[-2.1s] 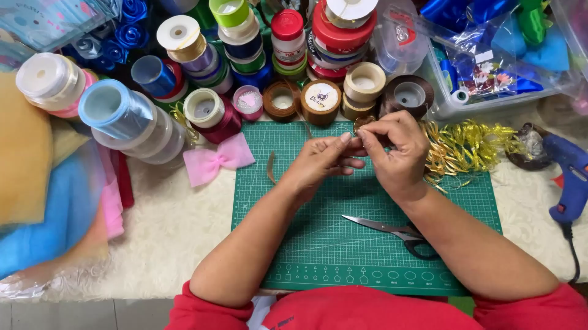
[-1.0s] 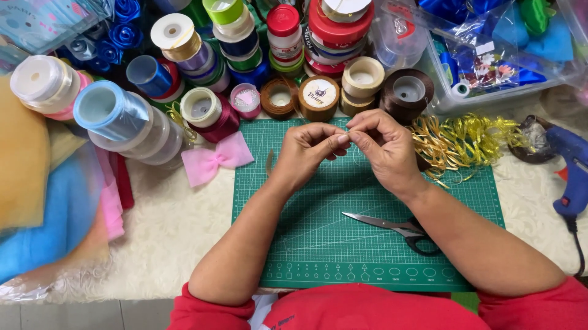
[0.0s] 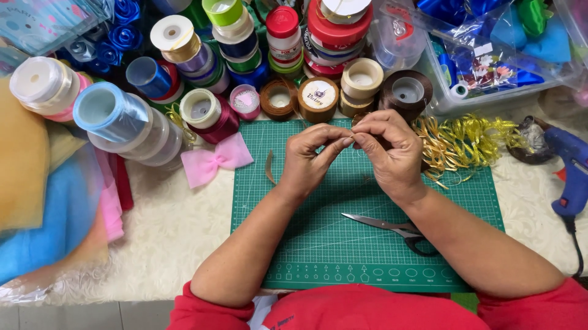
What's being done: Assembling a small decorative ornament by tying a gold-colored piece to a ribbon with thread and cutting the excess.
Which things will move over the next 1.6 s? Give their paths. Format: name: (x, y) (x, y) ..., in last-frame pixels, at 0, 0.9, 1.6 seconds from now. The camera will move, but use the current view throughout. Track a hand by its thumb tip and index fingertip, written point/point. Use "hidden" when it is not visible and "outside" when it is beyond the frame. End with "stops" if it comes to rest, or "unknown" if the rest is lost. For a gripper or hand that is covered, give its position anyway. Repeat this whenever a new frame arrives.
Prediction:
right hand: (356, 132)/(356, 129) (355, 128)/(350, 136) (352, 134)/(348, 141)

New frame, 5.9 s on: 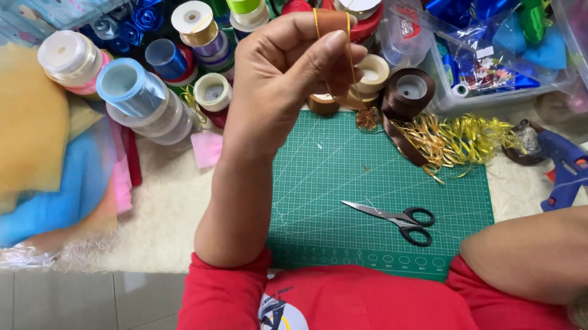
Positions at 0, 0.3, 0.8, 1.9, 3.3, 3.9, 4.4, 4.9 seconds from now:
sheer brown ribbon with gold edges: (334, 41) (320, 25) (318, 28) (358, 56) (373, 61) (359, 53) stops
needle with thread: hidden hidden (371, 104) (377, 88) (387, 89) (381, 91) (382, 86) (384, 84)
left hand: (335, 43)/(347, 27) (343, 51)/(334, 11) (340, 43)/(326, 3) (380, 86)/(372, 28) (394, 87)/(375, 72) (377, 68)/(374, 44) (382, 74)/(384, 37) (378, 65)/(378, 33)

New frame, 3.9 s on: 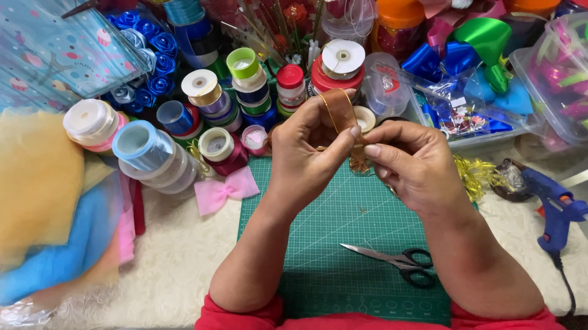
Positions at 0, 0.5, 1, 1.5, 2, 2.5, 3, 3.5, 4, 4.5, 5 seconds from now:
sheer brown ribbon with gold edges: (341, 114) (345, 115) (342, 113) (344, 114) (365, 124) (350, 115) (354, 115) (353, 113) (353, 115) (350, 114) (359, 116)
needle with thread: (363, 143) (364, 138) (365, 137) (368, 141) (375, 138) (371, 141) (371, 137) (373, 132) (375, 132) (373, 137) (375, 138)
left hand: (356, 127)/(351, 108) (360, 132)/(358, 104) (356, 125)/(353, 101) (356, 129)/(353, 102) (371, 136)/(374, 125) (363, 129)/(358, 105) (371, 133)/(365, 102) (368, 130)/(363, 97) (365, 131)/(364, 112) (364, 128)/(365, 107) (372, 134)/(368, 108)
right hand: (369, 148)/(365, 139) (368, 144)/(370, 139) (371, 145)/(366, 134) (373, 148)/(373, 143) (374, 140)/(371, 127) (376, 146)/(370, 138) (375, 144)/(377, 138) (377, 140)/(371, 127) (379, 139)/(374, 127) (377, 142)/(373, 133) (379, 144)/(380, 133)

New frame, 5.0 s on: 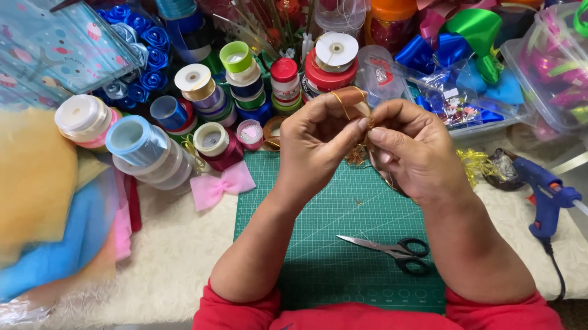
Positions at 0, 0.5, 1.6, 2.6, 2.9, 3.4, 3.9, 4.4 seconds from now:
sheer brown ribbon with gold edges: (354, 105) (354, 104) (349, 105) (347, 103) (354, 102) (365, 112) (354, 108) (361, 108)
left hand: (367, 123)/(362, 97) (367, 122)/(367, 86) (360, 118)/(357, 95) (357, 114)/(356, 97) (364, 117)/(364, 97) (369, 123)/(375, 115) (362, 114)/(360, 114) (369, 120)/(355, 121)

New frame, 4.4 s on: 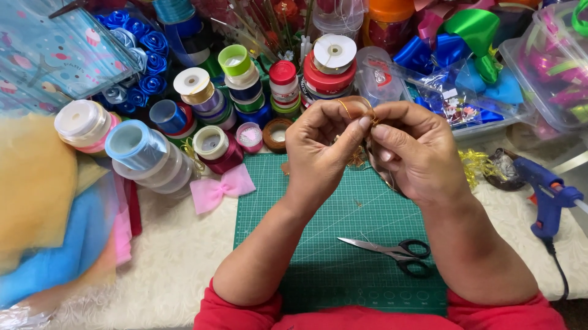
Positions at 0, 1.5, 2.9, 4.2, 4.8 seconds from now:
sheer brown ribbon with gold edges: (358, 110) (336, 105) (344, 107) (362, 110) (344, 107)
left hand: (366, 122)/(352, 123) (352, 112)/(352, 111) (359, 117)/(357, 113) (363, 124)/(367, 110) (356, 113)/(355, 116)
right hand: (377, 130)/(373, 115) (371, 136)/(367, 125) (375, 135)/(372, 125) (377, 128)/(374, 121) (369, 131)/(362, 115)

